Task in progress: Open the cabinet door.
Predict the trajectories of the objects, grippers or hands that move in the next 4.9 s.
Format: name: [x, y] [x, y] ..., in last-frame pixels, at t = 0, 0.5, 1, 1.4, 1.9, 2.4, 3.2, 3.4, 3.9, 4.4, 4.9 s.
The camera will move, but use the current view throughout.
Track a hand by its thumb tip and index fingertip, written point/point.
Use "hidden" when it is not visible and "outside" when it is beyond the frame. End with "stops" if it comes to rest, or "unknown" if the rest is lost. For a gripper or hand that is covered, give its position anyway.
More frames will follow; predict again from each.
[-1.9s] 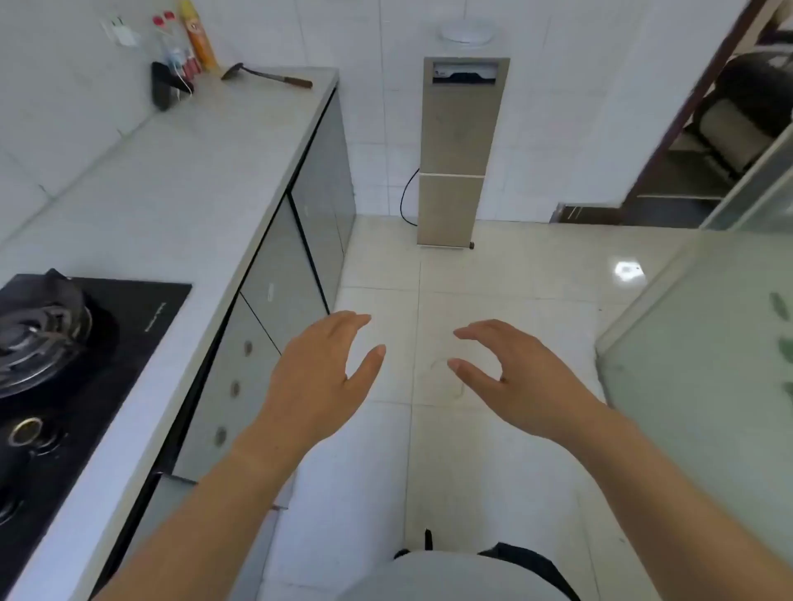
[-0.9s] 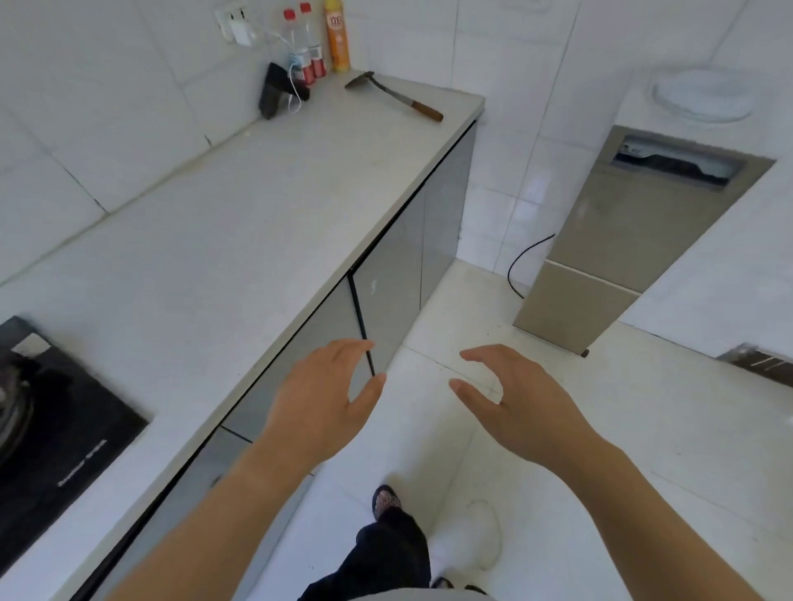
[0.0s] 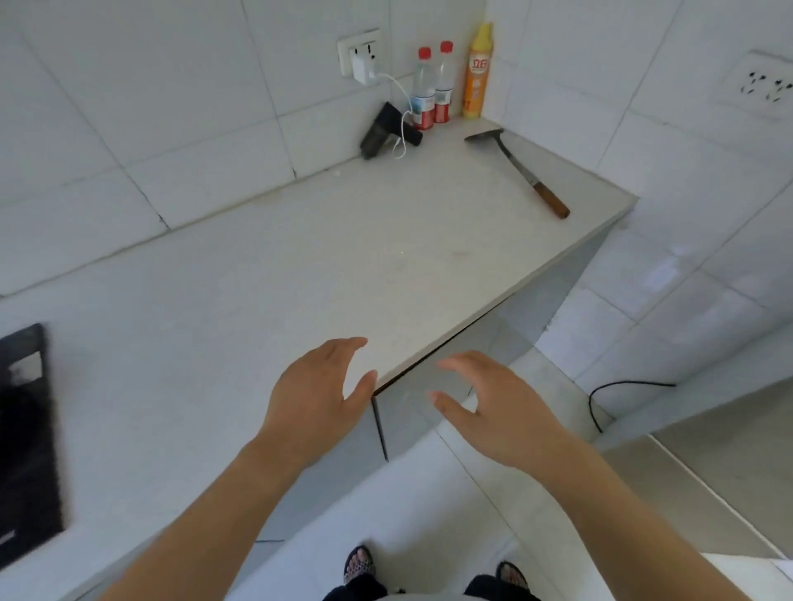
grey cabinet door with black trim and torn sticker: [418, 399] [418, 399] [418, 399] [418, 399] [418, 399] [440, 384] [453, 413] [458, 419] [464, 429] [476, 447] [501, 466]
left hand: [373, 366]/[367, 332] [419, 421]/[400, 391] [393, 431]/[379, 414] [376, 426]/[365, 400] [372, 421]/[355, 394] [372, 422]/[357, 395] [403, 435]/[412, 426] [410, 438]/[416, 426] [430, 452]/[437, 443] [458, 465]/[458, 468] [518, 489]/[504, 480]
right hand: [431, 387]/[433, 356] [476, 405]/[455, 376] [418, 410]/[408, 388] [411, 401]/[405, 377] [398, 385]/[400, 367] [403, 392]/[404, 376] [425, 412]/[425, 395] [435, 418]/[433, 403] [452, 412]/[452, 393] [479, 426]/[476, 409] [523, 442]/[524, 438]

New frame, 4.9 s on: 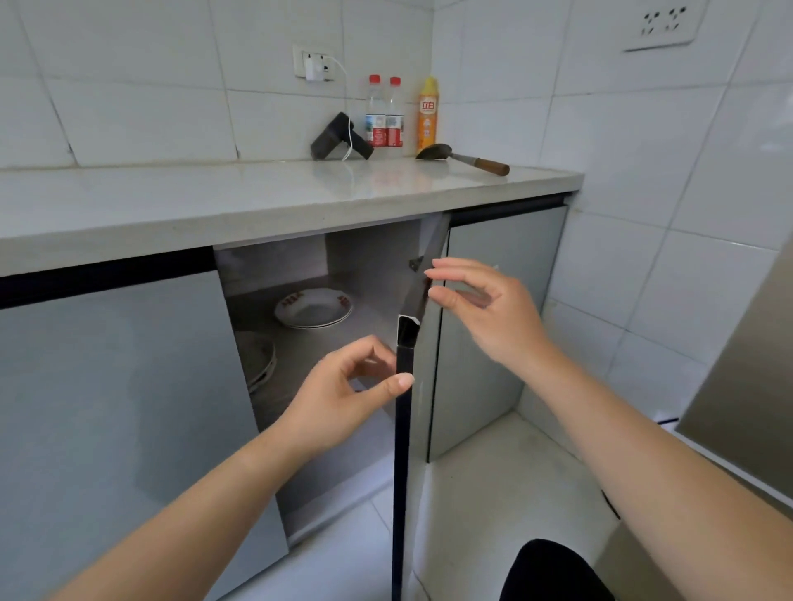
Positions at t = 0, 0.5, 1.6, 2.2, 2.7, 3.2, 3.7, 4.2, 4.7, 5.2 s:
grey cabinet door with black trim and torn sticker: [419, 415] [495, 426] [590, 377] [593, 367] [592, 371] [440, 332] stops
grey cabinet door with black trim and white label: [130, 434] [130, 434] [130, 434] [130, 434] [130, 434] [130, 434] [130, 434] [90, 463] [112, 452] [179, 437]
left hand: [418, 376]/[400, 378] [569, 395]/[551, 381] [627, 291]/[619, 255] [631, 284]/[620, 251] [622, 267]/[623, 244] [447, 293]/[449, 282] [182, 359]/[177, 335] [133, 355]/[114, 322] [102, 291]/[87, 262] [122, 291]/[108, 266]
right hand: [427, 290]/[424, 272] [602, 309]/[583, 293] [681, 309]/[691, 276] [681, 304]/[699, 268] [685, 270]/[698, 238] [497, 299]/[499, 272] [284, 346]/[279, 323] [208, 321]/[219, 301] [218, 338]/[227, 323] [223, 348]/[221, 334]

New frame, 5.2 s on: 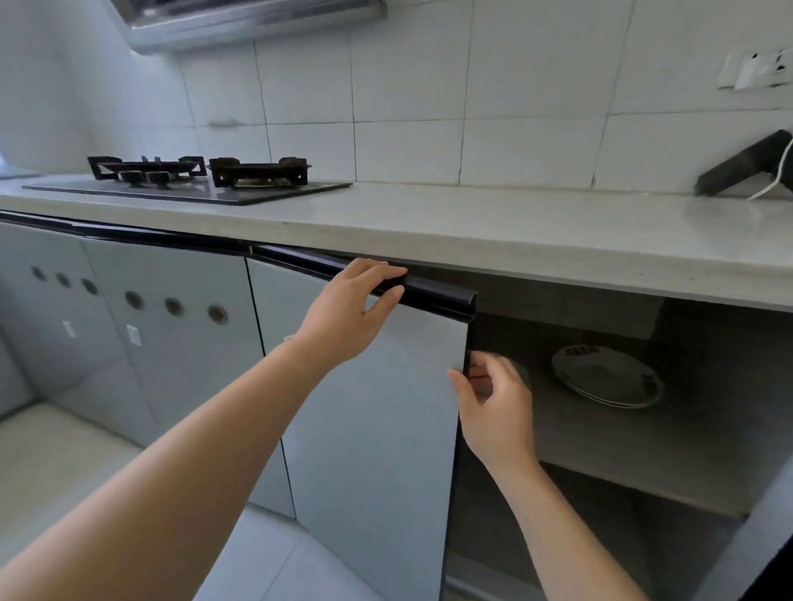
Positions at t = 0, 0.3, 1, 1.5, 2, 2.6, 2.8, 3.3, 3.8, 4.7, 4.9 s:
grey cabinet door with black trim and white label: [365, 427] [364, 445] [234, 506] outside outside outside outside outside outside outside [159, 398]
left hand: [399, 287]/[403, 265] [388, 293]/[391, 272] [331, 312]/[346, 288] [236, 338]/[267, 305] [266, 377]/[271, 341] [78, 405]/[115, 351] outside/[37, 347] outside outside outside outside/[21, 310]
right hand: [451, 370]/[458, 356] [437, 384]/[446, 369] [385, 426]/[383, 397] [279, 474]/[277, 440] [255, 482]/[252, 449] [224, 374]/[219, 350] [105, 356]/[121, 315] outside/[5, 296] outside [46, 372]/[74, 320] [158, 389]/[175, 345]

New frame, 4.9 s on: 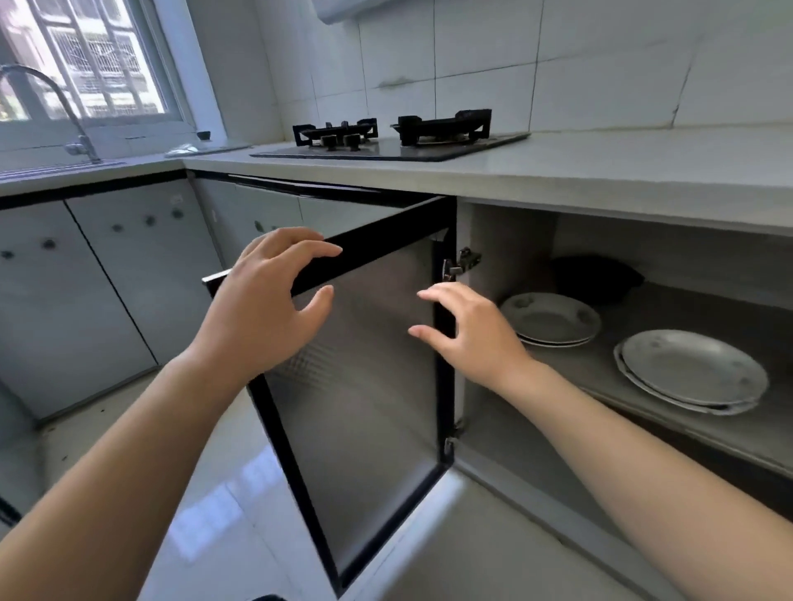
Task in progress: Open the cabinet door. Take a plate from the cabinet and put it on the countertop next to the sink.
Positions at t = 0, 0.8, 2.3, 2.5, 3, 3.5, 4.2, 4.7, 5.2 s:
stack of white plates with floral pattern: [550, 318] [550, 318] [548, 315] [548, 315] [553, 325] [557, 331] [550, 338] [545, 346] [543, 351]
left hand: [328, 287]/[339, 250] [551, 356]/[561, 331] [526, 338]/[523, 332] [527, 339]/[524, 338] [535, 356]/[535, 351] [530, 331]/[525, 323] [515, 344]/[514, 328] [509, 344]/[509, 329] [502, 355]/[506, 333]
right hand: [411, 328]/[417, 291] [632, 385]/[635, 363] [551, 356]/[549, 345] [549, 350]/[548, 345] [563, 362]/[560, 362] [575, 351]/[594, 336] [579, 361]/[596, 345] [584, 359]/[587, 347] [585, 366]/[586, 347]

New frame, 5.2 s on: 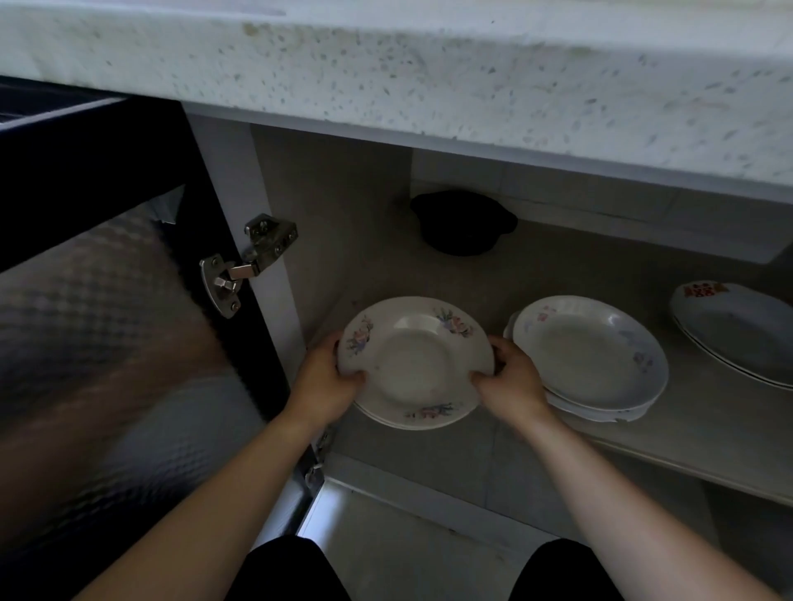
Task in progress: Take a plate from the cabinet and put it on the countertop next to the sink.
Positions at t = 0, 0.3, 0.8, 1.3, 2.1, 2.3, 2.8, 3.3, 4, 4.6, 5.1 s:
stack of white plates with floral pattern: [415, 362] [414, 376] [414, 414] [391, 473] hidden hidden hidden hidden hidden hidden hidden
left hand: [358, 378]/[359, 340] [360, 395]/[354, 357] [355, 431]/[352, 386] [280, 520]/[275, 424] unknown
right hand: [472, 378]/[471, 345] [471, 389]/[476, 349] [479, 429]/[486, 386] [487, 489]/[487, 417] unknown

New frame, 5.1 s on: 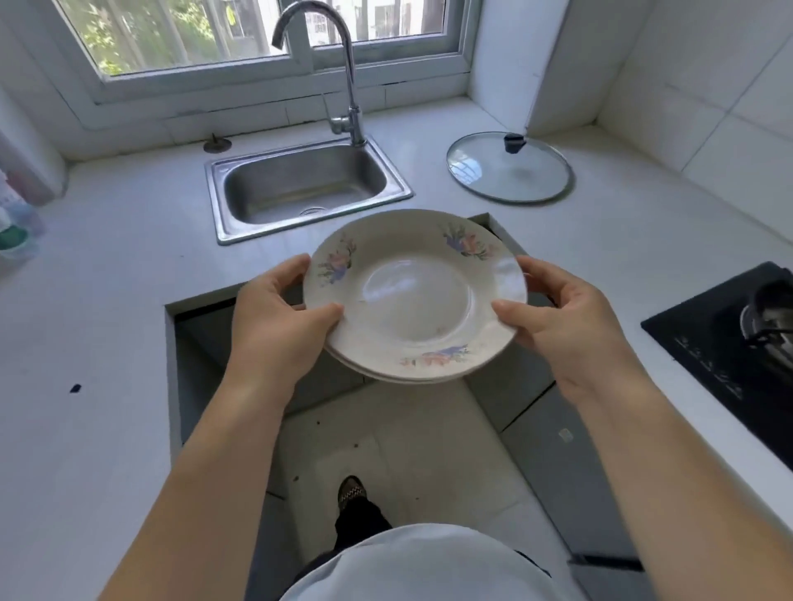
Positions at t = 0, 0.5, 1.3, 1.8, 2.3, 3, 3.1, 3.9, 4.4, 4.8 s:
stack of white plates with floral pattern: [414, 295] [378, 147] [445, 78] [458, 67] [459, 76] [458, 95] stops
left hand: [342, 302]/[312, 244] [326, 146]/[326, 99] [412, 81]/[419, 56] [429, 65]/[425, 51] [433, 78]/[438, 62] [436, 97]/[432, 88] [436, 98]/[431, 89] [436, 103]/[430, 91] [449, 108]/[448, 104] [447, 118]/[448, 113]
right hand: [493, 298]/[510, 251] [438, 165]/[447, 137] [478, 91]/[486, 72] [485, 83]/[492, 61] [482, 94]/[483, 80] [480, 107]/[481, 94] [480, 107]/[481, 93] [478, 106]/[478, 99] [467, 109]/[469, 107] [475, 125]/[472, 119]

